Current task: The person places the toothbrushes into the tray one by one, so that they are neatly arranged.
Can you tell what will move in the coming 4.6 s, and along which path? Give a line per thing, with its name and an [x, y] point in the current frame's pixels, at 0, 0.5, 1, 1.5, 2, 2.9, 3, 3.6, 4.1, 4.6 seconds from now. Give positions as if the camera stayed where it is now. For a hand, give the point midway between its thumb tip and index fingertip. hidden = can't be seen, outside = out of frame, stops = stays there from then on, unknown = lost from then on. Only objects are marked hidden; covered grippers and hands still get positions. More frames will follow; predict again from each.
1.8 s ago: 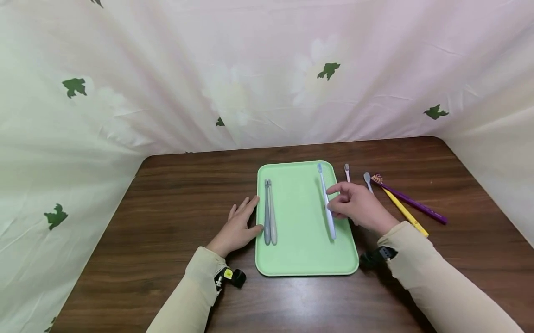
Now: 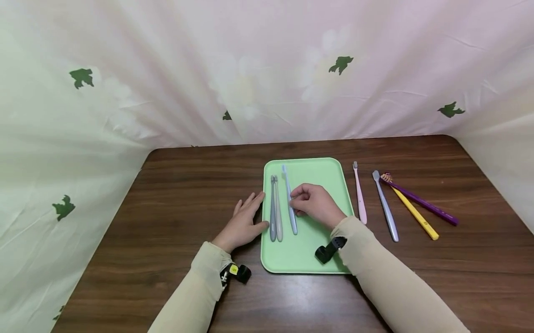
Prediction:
light blue toothbrush: [290, 200] [291, 203] [286, 208] [283, 207] [282, 207] stops
right hand: [294, 201] [296, 205] [289, 210] [287, 209] [286, 209] [284, 213] [283, 214] [286, 210] [293, 210] [304, 209]

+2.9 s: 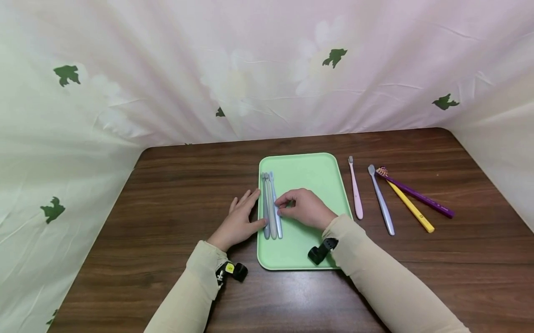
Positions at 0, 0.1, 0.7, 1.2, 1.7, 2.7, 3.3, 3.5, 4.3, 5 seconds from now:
right hand: [279, 211] [279, 211] [281, 207] [288, 207] [300, 206] [326, 205] [343, 203] [348, 203] [368, 194] [387, 184]

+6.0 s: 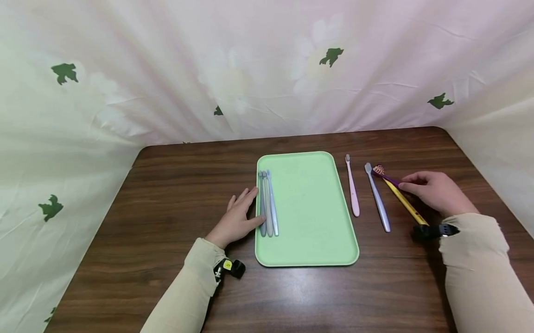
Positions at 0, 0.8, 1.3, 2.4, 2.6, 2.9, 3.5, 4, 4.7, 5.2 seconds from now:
purple toothbrush: [402, 184] [409, 190] [409, 192] [387, 185] [376, 187] [359, 193] [336, 200] [328, 204] [313, 206] [292, 200]
right hand: [409, 183] [422, 193] [419, 197] [393, 188] [385, 191] [369, 196] [348, 204] [339, 209] [317, 207] [294, 201]

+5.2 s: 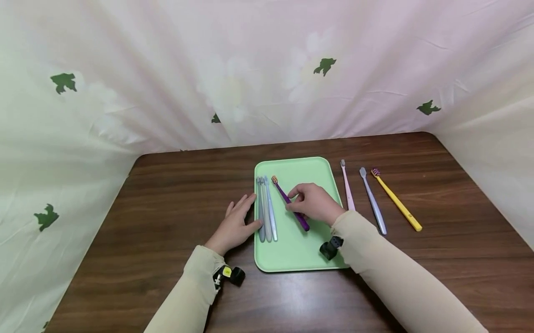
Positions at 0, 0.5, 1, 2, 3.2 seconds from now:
purple toothbrush: [290, 203] [282, 204] [278, 207] stops
right hand: [292, 205] [283, 206] [280, 210] [309, 210] unknown

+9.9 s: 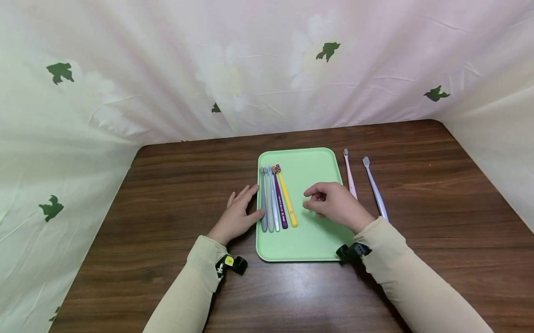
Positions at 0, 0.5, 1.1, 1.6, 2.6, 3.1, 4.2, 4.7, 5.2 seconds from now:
lavender-blue toothbrush: [375, 191] [375, 191] [375, 191] [375, 191] [378, 187] [376, 188] [363, 185] [349, 190] [337, 192]
right hand: [309, 203] [318, 203] [336, 192] [359, 180] [378, 185] [378, 186] [363, 185] [349, 188] [338, 192]

